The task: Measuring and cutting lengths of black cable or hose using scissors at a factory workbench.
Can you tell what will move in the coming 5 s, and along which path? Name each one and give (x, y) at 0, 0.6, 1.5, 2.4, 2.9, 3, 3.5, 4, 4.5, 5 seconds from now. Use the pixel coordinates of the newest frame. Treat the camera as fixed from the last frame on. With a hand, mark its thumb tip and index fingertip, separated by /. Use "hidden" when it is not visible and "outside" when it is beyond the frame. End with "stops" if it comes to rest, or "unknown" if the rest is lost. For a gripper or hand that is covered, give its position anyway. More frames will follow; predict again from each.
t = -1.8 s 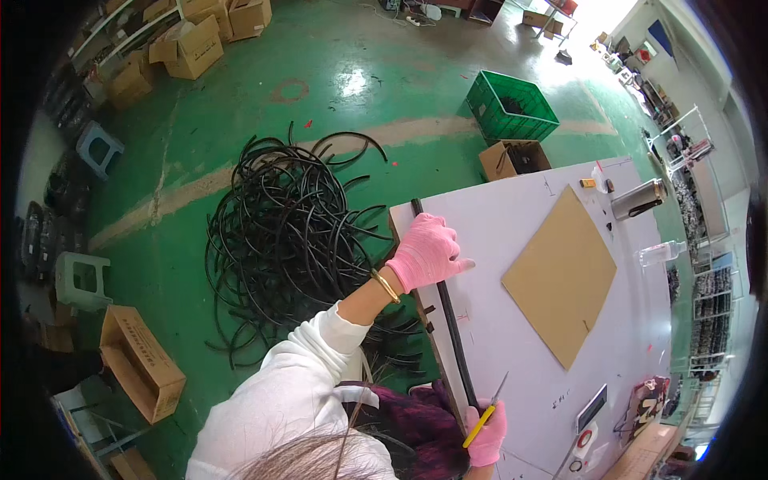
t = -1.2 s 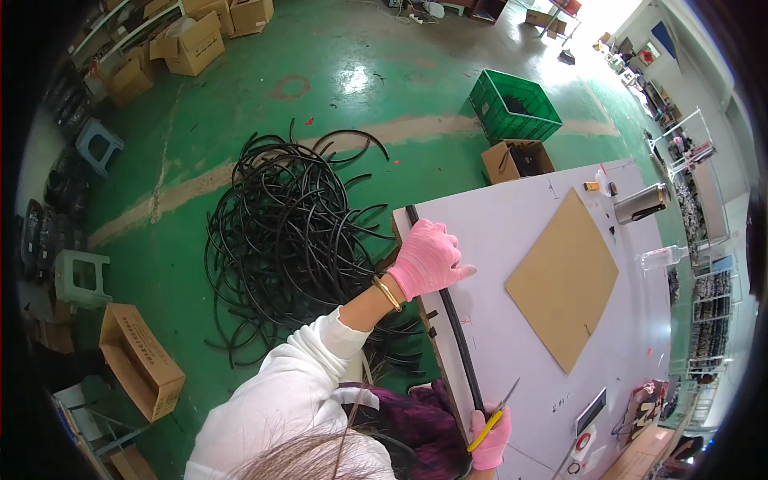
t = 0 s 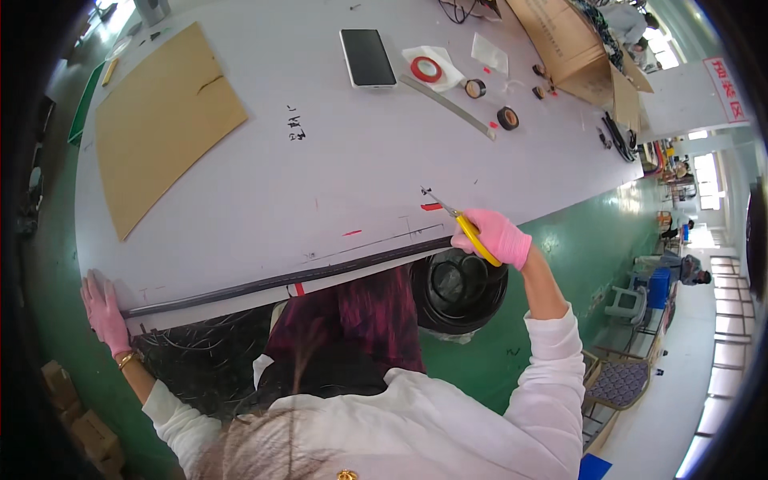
yellow-handled scissors: (463, 223) (446, 220) (432, 216) (502, 275) (410, 333) (409, 334) (413, 337) (414, 346) (436, 318) (282, 337)
length of black hose: (286, 280) (291, 277) (277, 253) (278, 260) (272, 296) (268, 298) (262, 302) (273, 320) hidden hidden
length of black hose: hidden hidden hidden hidden hidden hidden hidden hidden (423, 275) (228, 319)
left hand: (105, 285)/(88, 271) (102, 285)/(87, 271) (432, 243)/(425, 227) (419, 262)/(413, 252) (412, 304)/(412, 295) (410, 305)/(408, 295) (404, 301)/(411, 279) (417, 328)/(445, 316) (186, 399)/(175, 334) (230, 356)/(233, 337)
right hand: (457, 241)/(468, 238) (446, 234)/(461, 224) (441, 225)/(451, 218) (470, 274)/(476, 268) (383, 348)/(395, 329) (383, 347)/(392, 331) (398, 333)/(395, 341) (394, 360)/(405, 359) (395, 319)/(412, 307) (274, 355)/(282, 332)

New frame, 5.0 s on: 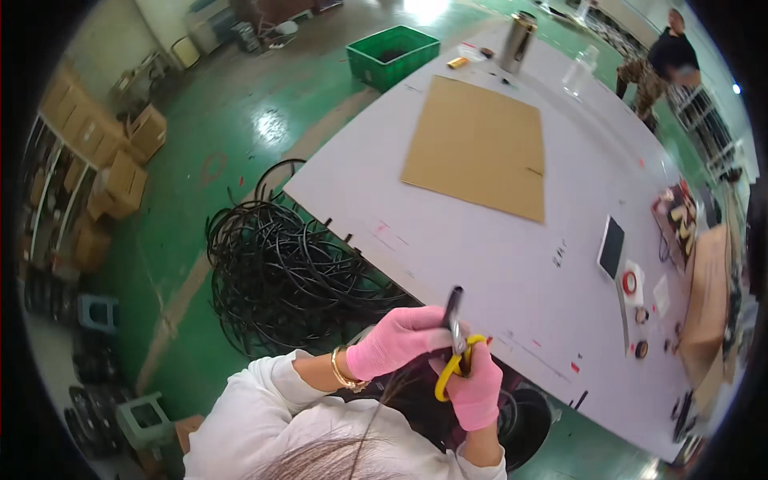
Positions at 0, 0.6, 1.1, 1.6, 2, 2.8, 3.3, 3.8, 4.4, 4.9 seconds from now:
yellow-handled scissors: (457, 356) (498, 325) (487, 320) (489, 314) (489, 321) (572, 391) (569, 385) (564, 382) (563, 370) (566, 373)
length of black hose: (452, 314) (396, 227) (386, 237) (383, 237) (387, 245) (472, 329) (471, 328) (467, 329) (473, 299) (489, 307)
left hand: (444, 336)/(459, 329) (316, 159)/(283, 163) (368, 189)/(350, 197) (365, 189)/(347, 198) (363, 193)/(351, 179) (325, 167)/(329, 143) (322, 166)/(327, 142) (316, 163)/(321, 140) (554, 388)/(560, 372) (559, 385)/(558, 370)
right hand: (435, 360)/(462, 354) (475, 323)/(482, 320) (466, 324)/(473, 315) (467, 320)/(474, 310) (470, 322)/(477, 316) (561, 397)/(567, 400) (562, 391)/(570, 393) (559, 388)/(568, 391) (563, 379)/(565, 382) (565, 382)/(569, 380)

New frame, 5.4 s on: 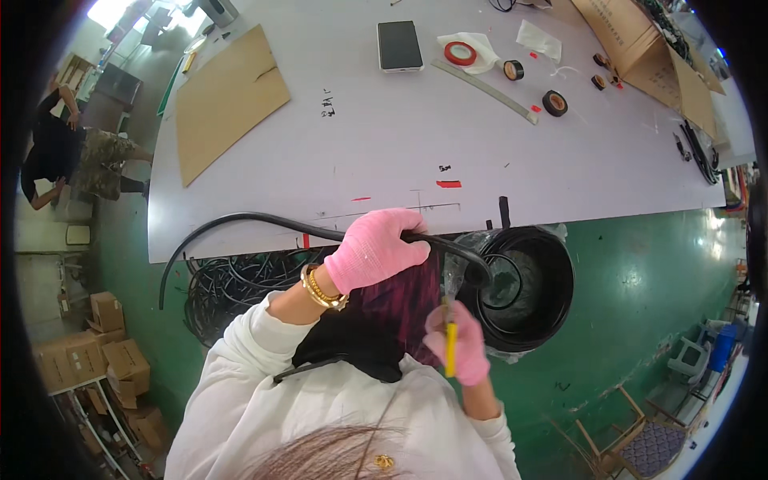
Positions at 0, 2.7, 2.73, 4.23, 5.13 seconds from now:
yellow-handled scissors: (450, 331) (297, 245) (288, 242) (289, 208) (512, 216)
length of black hose: hidden (201, 247) (197, 248) (211, 227) (313, 238)
left hand: (418, 247)/(418, 237) (145, 245)/(153, 241) (142, 249)/(150, 244) (174, 213)/(177, 226) (164, 225)/(155, 213)
right hand: (439, 325)/(441, 313) (281, 261)/(285, 247) (275, 255)/(278, 242) (284, 230)/(289, 218) (498, 234)/(509, 225)

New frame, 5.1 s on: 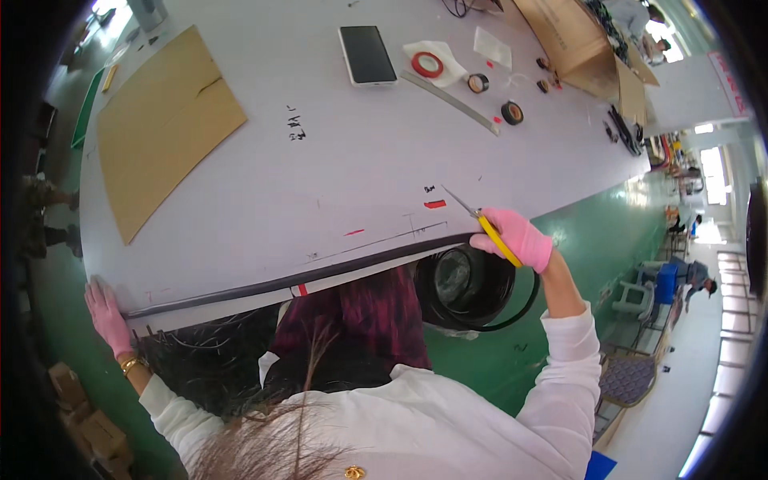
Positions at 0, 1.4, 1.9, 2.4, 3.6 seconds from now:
yellow-handled scissors: (486, 224) (472, 221) (459, 223) (464, 224) (451, 219)
right hand: (476, 242)/(483, 232) (452, 227)/(460, 221) (452, 233)/(467, 229) (450, 239)/(472, 233) (448, 231)/(469, 225)

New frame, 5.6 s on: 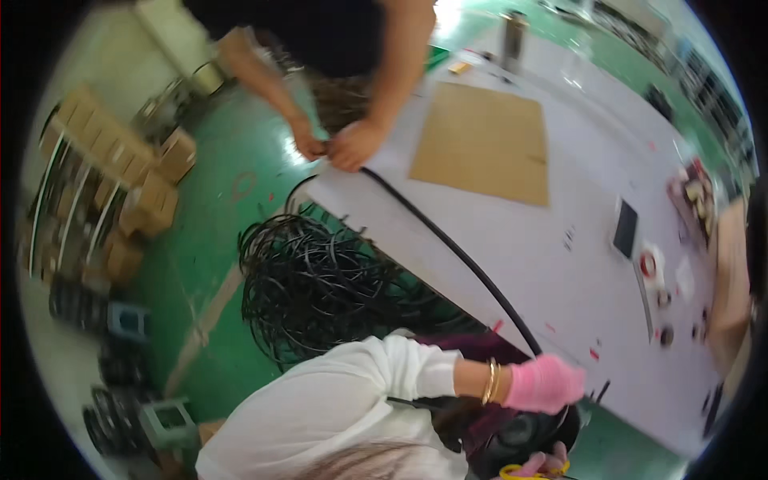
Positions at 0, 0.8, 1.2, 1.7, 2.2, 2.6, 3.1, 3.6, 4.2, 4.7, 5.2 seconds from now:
yellow-handled scissors: (528, 473) hidden hidden hidden hidden hidden hidden hidden (590, 455) (598, 393) (596, 381)
length of black hose: (461, 253) (457, 204) (447, 216) (426, 216) (417, 222) (416, 225) (421, 224) (421, 225) (439, 279) (473, 305) (497, 315)
left hand: (551, 399)/(552, 393) (518, 328)/(523, 320) (455, 272)/(452, 261) (434, 245)/(423, 249) (443, 245)/(431, 253) (443, 246)/(433, 255) (448, 248)/(437, 255) (445, 246)/(435, 255) (433, 254)/(437, 235) (553, 370)/(566, 360) (560, 374)/(577, 366)
right hand: (532, 451)/(534, 448) (550, 413)/(564, 414) (563, 410)/(578, 412) (572, 410)/(590, 408) (568, 417)/(588, 416) (496, 305)/(515, 300) (560, 393)/(576, 386) (602, 420)/(619, 412) (584, 449)/(597, 450) (588, 397)/(603, 391) (583, 386)/(583, 386)

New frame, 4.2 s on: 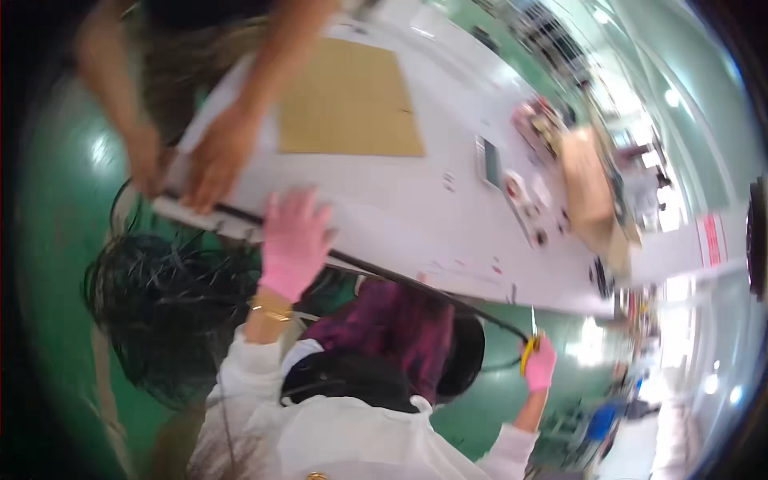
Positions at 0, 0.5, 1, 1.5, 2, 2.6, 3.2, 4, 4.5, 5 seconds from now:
yellow-handled scissors: (532, 346) (510, 301) (505, 293) (485, 289) (488, 284) (487, 282) (521, 299) (457, 358) (468, 359) (486, 390)
length of black hose: (336, 254) (383, 268) (415, 271) (402, 274) (394, 271) (393, 268) (429, 275) (444, 295) (439, 294) (454, 294)
left hand: (332, 233)/(330, 210) (471, 297)/(477, 285) (476, 298)/(487, 287) (468, 301)/(480, 295) (473, 298)/(482, 293) (488, 296)/(483, 287) (492, 298)/(486, 293) (495, 325)/(493, 321) (494, 327)/(497, 317) (507, 338)/(512, 340)
right hand: (523, 344)/(534, 340) (504, 307)/(513, 298) (498, 300)/(496, 300) (487, 295)/(490, 291) (488, 294)/(493, 289) (489, 285)/(490, 288) (515, 298)/(519, 298) (458, 346)/(460, 349) (466, 351)/(455, 357) (489, 380)/(484, 381)

